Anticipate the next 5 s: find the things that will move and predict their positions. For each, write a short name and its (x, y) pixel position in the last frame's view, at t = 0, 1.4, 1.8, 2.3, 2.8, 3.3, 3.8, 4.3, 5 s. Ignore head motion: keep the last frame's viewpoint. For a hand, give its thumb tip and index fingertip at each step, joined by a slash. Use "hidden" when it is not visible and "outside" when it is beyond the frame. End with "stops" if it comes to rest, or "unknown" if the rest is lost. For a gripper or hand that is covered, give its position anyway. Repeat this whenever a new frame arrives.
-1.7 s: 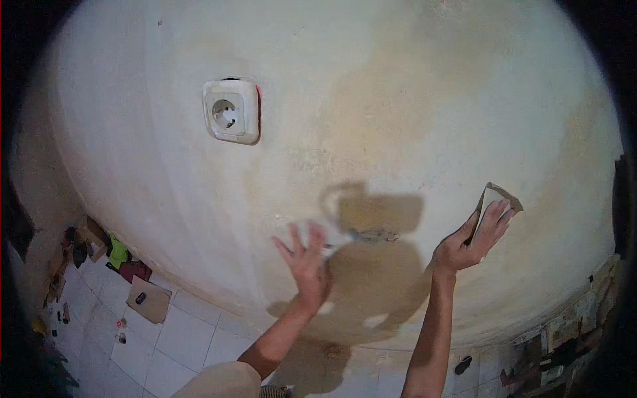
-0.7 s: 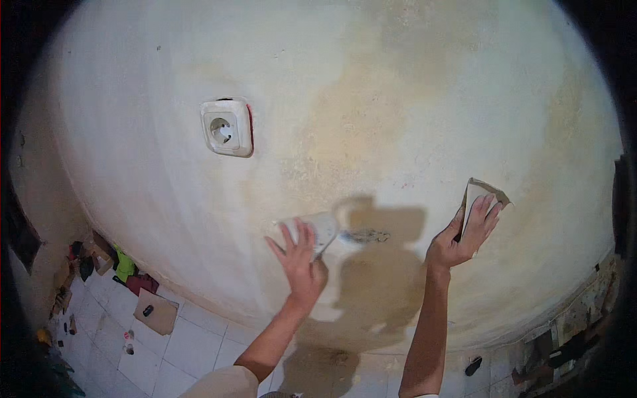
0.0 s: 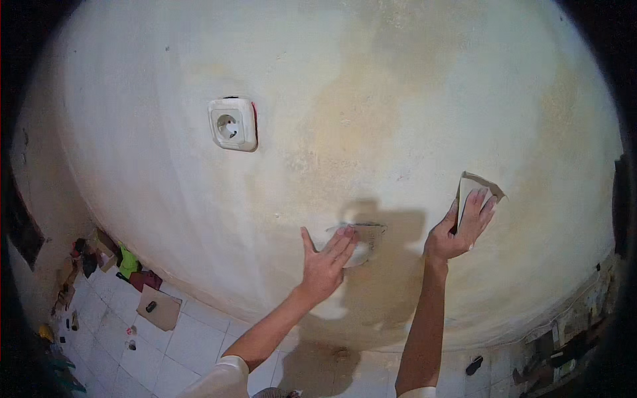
sandpaper sheet with printed back: (353, 246) (334, 241) (307, 225) (312, 225) (330, 232) (343, 248) (343, 248) (338, 250) (274, 193)
left hand: (333, 262)/(349, 233) (319, 254)/(334, 223) (308, 247)/(316, 217) (319, 247)/(328, 214) (324, 254)/(335, 223) (335, 268)/(351, 244) (335, 265)/(350, 241) (327, 263)/(336, 235) (271, 214)/(274, 186)

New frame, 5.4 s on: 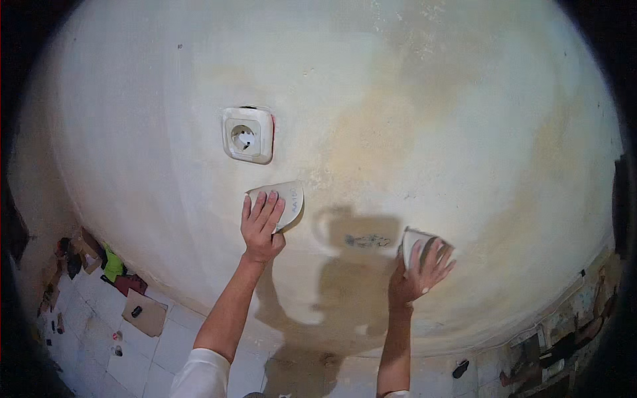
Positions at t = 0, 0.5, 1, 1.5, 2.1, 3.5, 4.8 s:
folded worn sandpaper: (425, 250) (407, 246) (405, 252) (386, 266) (401, 257) (390, 262) (391, 263)
left hand: (271, 223)/(280, 198) (273, 222)/(283, 198) (277, 223)/(284, 199) (276, 226)/(285, 200) (278, 224)/(286, 199) (282, 223)/(285, 201) (286, 224)/(287, 203)
right hand: (409, 250)/(422, 238) (388, 248)/(397, 236) (376, 260)/(388, 243) (366, 272)/(376, 255) (379, 262)/(389, 246) (387, 268)/(387, 250) (381, 273)/(387, 253)

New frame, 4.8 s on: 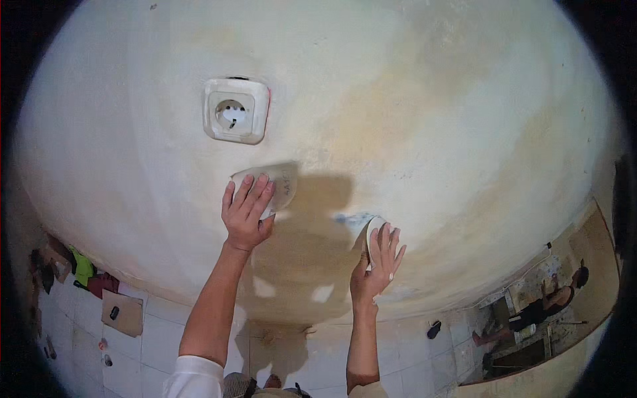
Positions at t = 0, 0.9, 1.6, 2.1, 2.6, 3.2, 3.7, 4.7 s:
folded worn sandpaper: (379, 239) (390, 237) (381, 236) (375, 238) (371, 258) (393, 251) (410, 248) (403, 261)
right hand: (369, 249)/(375, 229) (375, 247)/(383, 223) (368, 246)/(375, 223) (369, 245)/(374, 225) (362, 262)/(367, 246) (409, 257)/(407, 247) (414, 250)/(417, 246) (404, 263)/(428, 257)

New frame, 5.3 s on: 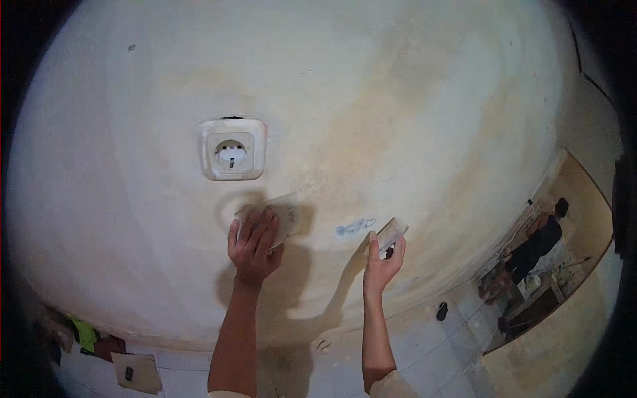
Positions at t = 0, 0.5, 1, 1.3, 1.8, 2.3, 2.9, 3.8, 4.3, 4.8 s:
folded worn sandpaper: (390, 236) (399, 223) (397, 224) (379, 225) (405, 227) (406, 227) (400, 231) (410, 220) (408, 218) (404, 220)
left hand: (279, 239)/(274, 218) (280, 238)/(276, 218) (280, 237)/(278, 219) (277, 236)/(276, 219) (276, 239)/(272, 219) (277, 239)/(273, 219) (276, 239)/(273, 220) (291, 245)/(283, 225) (278, 240)/(270, 221) (267, 237)/(263, 219)
right hand: (376, 237)/(392, 230) (383, 225)/(394, 213) (381, 226)/(395, 213) (370, 234)/(380, 217) (386, 229)/(401, 217) (395, 233)/(406, 220) (389, 234)/(405, 228) (390, 224)/(405, 210) (394, 229)/(405, 213) (390, 229)/(401, 214)

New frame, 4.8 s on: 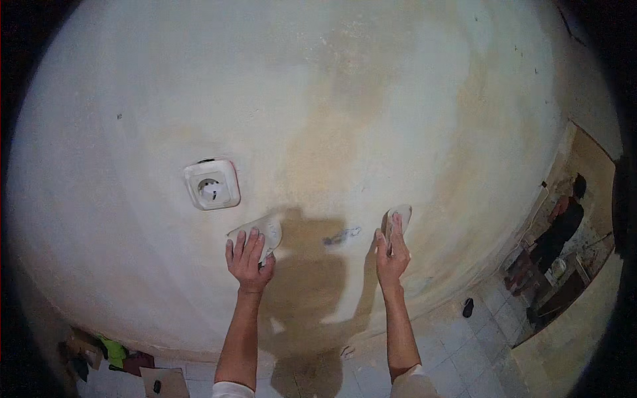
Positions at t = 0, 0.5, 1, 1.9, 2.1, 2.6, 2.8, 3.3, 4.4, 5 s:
folded worn sandpaper: (397, 223) (400, 225) (402, 222) (403, 221) (404, 220) (407, 230) (412, 234) (405, 246) (400, 231) (392, 230)
right hand: (384, 234)/(393, 217) (389, 236)/(395, 217) (390, 231)/(402, 214) (389, 229)/(399, 214) (389, 231)/(401, 214) (401, 241)/(405, 231) (410, 242)/(420, 233) (398, 253)/(424, 240) (383, 233)/(394, 216) (373, 234)/(390, 215)

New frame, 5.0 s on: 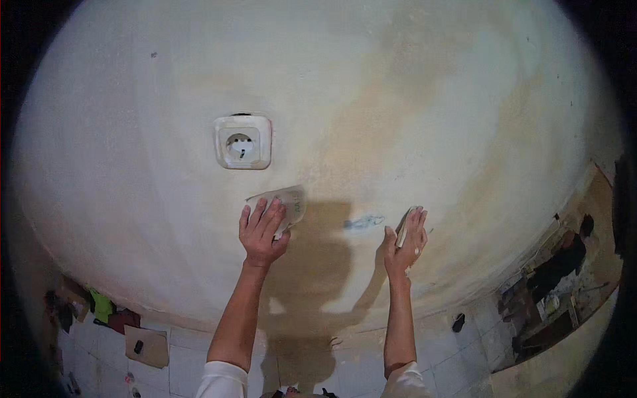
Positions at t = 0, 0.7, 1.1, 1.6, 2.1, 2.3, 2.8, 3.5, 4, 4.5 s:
sandpaper sheet with printed back: (278, 208) (277, 211) (276, 211) (278, 211) (273, 212) (270, 211) (269, 212) (266, 209) stops
folded worn sandpaper: (412, 227) (392, 238) (383, 240) (410, 233) (435, 227) (415, 221) (385, 215) (417, 217) (443, 193) (399, 192)
right hand: (392, 228)/(412, 211) (373, 238)/(386, 223) (369, 242)/(377, 223) (399, 231)/(412, 220) (422, 226)/(435, 218) (406, 223)/(417, 209) (380, 225)/(382, 205) (405, 224)/(415, 207) (419, 199)/(437, 181) (397, 209)/(403, 184)

